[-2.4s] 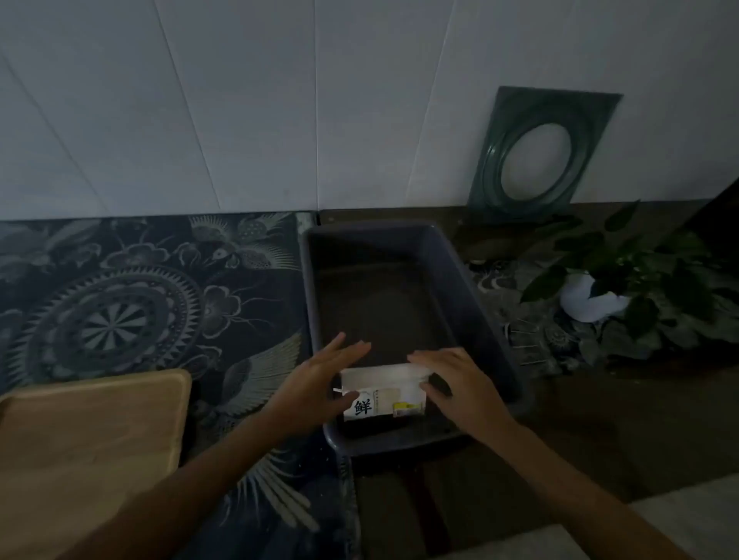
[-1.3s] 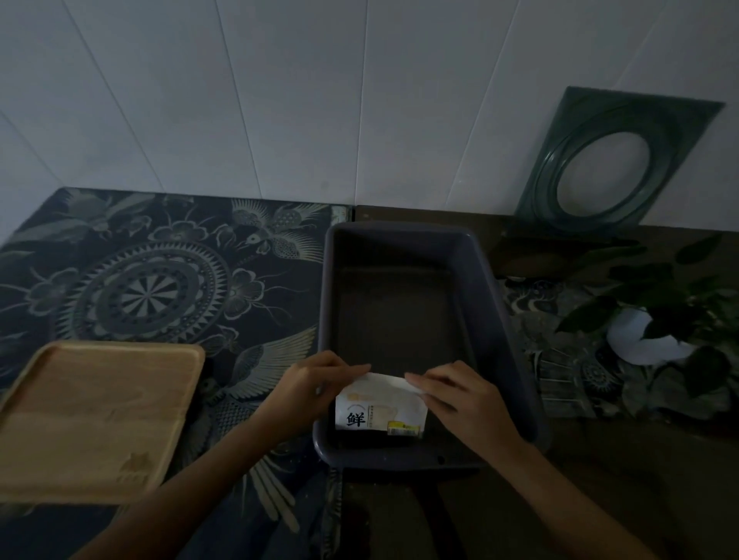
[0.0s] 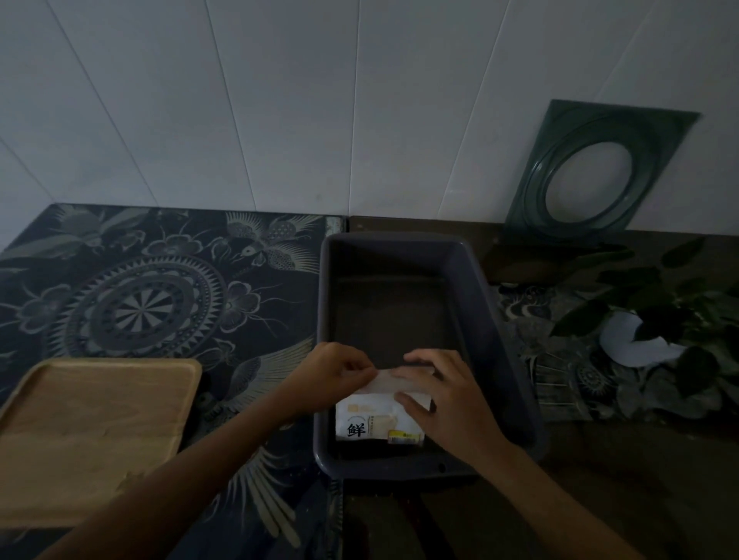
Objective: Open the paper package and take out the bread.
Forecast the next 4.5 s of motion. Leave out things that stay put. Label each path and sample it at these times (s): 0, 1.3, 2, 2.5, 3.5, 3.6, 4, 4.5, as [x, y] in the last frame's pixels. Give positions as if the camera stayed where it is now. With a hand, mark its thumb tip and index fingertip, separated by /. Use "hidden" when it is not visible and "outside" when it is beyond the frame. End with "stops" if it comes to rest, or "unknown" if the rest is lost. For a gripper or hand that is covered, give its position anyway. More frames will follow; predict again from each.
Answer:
white paper bread bag: [379, 412] [376, 393] [374, 399] [376, 392] [381, 403] [381, 404] [380, 409] [381, 401]
left hand: [372, 367]/[375, 374] [357, 335]/[364, 335] [363, 346]/[370, 345] [357, 342]/[368, 333] [352, 353]/[356, 337] [351, 353]/[356, 337] [352, 354]/[357, 341] [358, 351]/[361, 337]
right hand: [399, 398]/[396, 373] [398, 467]/[399, 464] [377, 392]/[349, 392] [362, 420]/[369, 376] [368, 429]/[360, 377] [363, 426]/[362, 381] [362, 422]/[362, 385] [365, 404]/[372, 380]

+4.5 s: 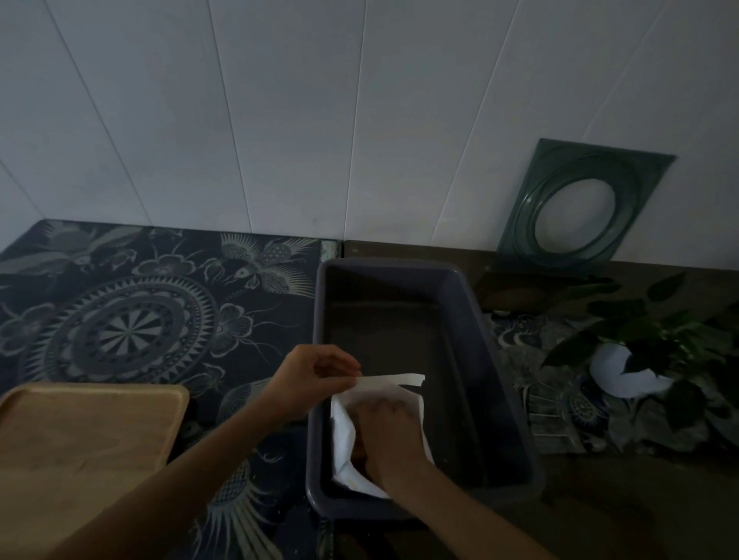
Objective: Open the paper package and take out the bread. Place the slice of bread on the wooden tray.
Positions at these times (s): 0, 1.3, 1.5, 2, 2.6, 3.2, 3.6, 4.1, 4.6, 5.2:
stack of bread slices: [367, 445] [483, 356] [486, 342] [406, 338] [147, 359] [60, 425] [77, 477] [79, 499] stops
left hand: [354, 382]/[358, 369] [379, 412]/[385, 350] [403, 424]/[388, 325] [361, 360]/[355, 323] [136, 365]/[166, 342] [36, 418]/[66, 415] [46, 480]/[66, 476] [40, 527]/[50, 541] [32, 536]/[45, 547] [4, 504]/[6, 517]
right hand: [360, 437]/[366, 411] [459, 361]/[450, 307] [472, 344]/[460, 298] [420, 331]/[407, 290] [202, 345]/[229, 317] [109, 411]/[137, 401] [107, 451]/[135, 439] [94, 465]/[123, 449] [90, 469]/[118, 458] [132, 474]/[154, 463]

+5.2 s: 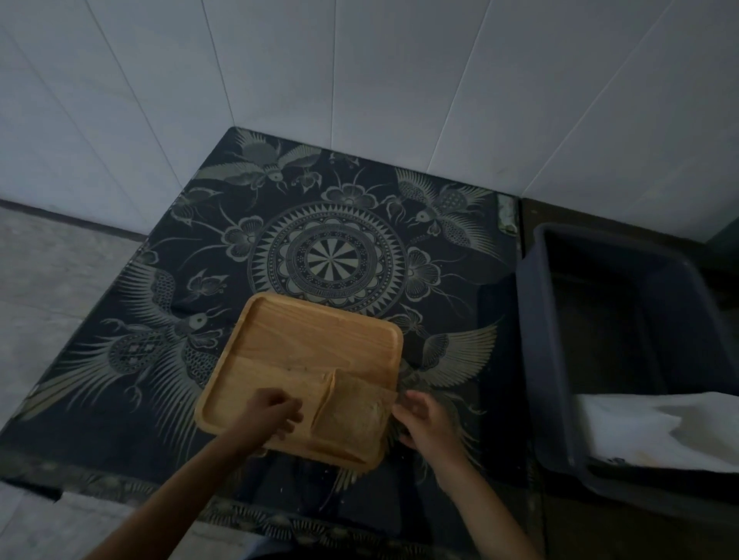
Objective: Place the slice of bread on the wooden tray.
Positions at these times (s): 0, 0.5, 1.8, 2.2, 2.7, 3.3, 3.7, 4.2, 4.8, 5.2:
slice of bread: hidden [357, 416] [250, 384] [244, 390] stops
slice of bread: hidden hidden hidden hidden hidden hidden hidden [351, 415] [318, 359] [280, 330]
left hand: [298, 401]/[298, 411] [332, 408]/[330, 404] [226, 372]/[225, 368] [215, 384]/[220, 379] [216, 382]/[217, 374] [244, 356]/[241, 352] [317, 386]/[317, 383] [330, 402]/[327, 396] [294, 347]/[295, 343] [259, 320]/[256, 317]
right hand: [393, 401]/[400, 395] [377, 420]/[382, 418] [272, 376]/[280, 377] [264, 380]/[264, 393] [266, 374]/[268, 397] [310, 366]/[310, 363] [391, 392]/[391, 393] [374, 415]/[381, 412] [335, 354]/[350, 348] [297, 324]/[312, 318]

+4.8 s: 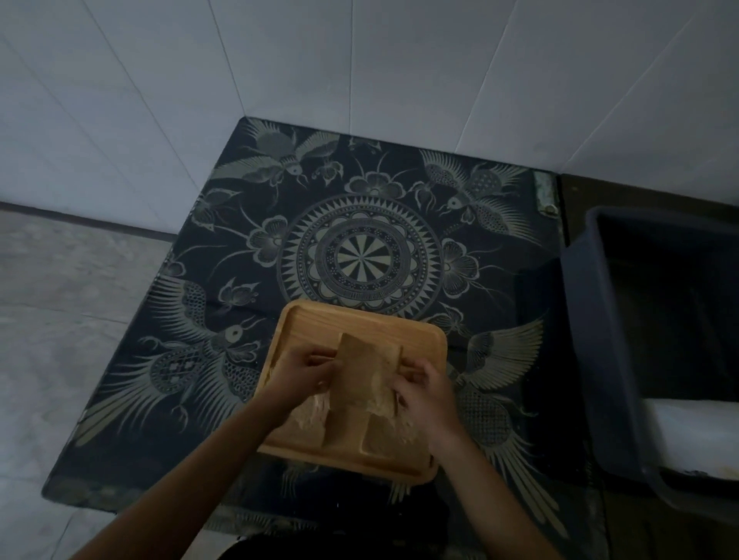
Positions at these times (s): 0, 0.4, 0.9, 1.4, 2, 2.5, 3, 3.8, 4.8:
slice of bread: [366, 375] [321, 343] [315, 342] stops
slice of bread: hidden hidden hidden hidden hidden hidden [401, 424] [396, 434] [411, 358]
left hand: [339, 364]/[340, 359] [298, 334]/[294, 330] [284, 330]/[289, 325] [281, 330]/[287, 326] [280, 337]/[288, 337] [332, 352]/[333, 343] [377, 407]/[369, 395] [370, 426]/[369, 419] [386, 352]/[387, 347]
right hand: [384, 370]/[397, 360] [338, 336]/[352, 328] [336, 340]/[345, 335] [333, 342]/[344, 336] [355, 352]/[361, 339] [429, 366]/[433, 358] [429, 416]/[435, 412] [420, 427]/[430, 416] [435, 351]/[443, 344]

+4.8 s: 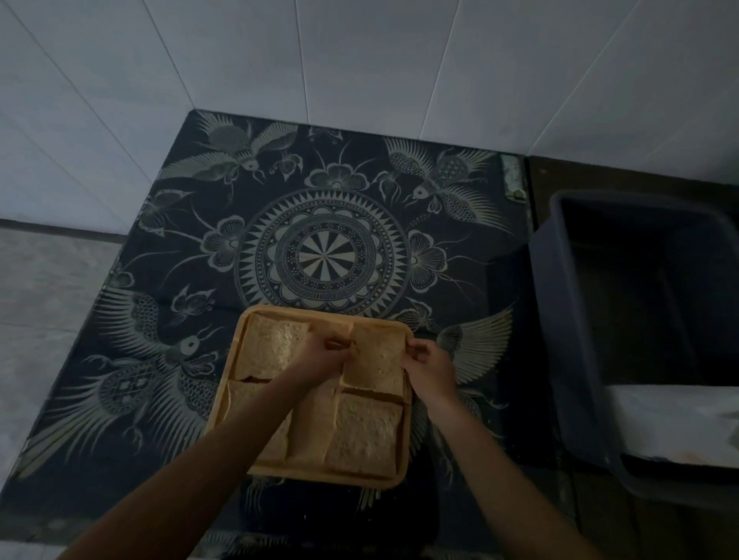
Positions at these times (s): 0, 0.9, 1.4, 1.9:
left hand: [349, 355]/[351, 349] [336, 359]/[341, 366] [333, 389]/[340, 388] [329, 397]/[337, 390]
right hand: [399, 351]/[407, 342] [406, 371]/[410, 360] [407, 411]/[409, 399] [406, 411]/[406, 400]

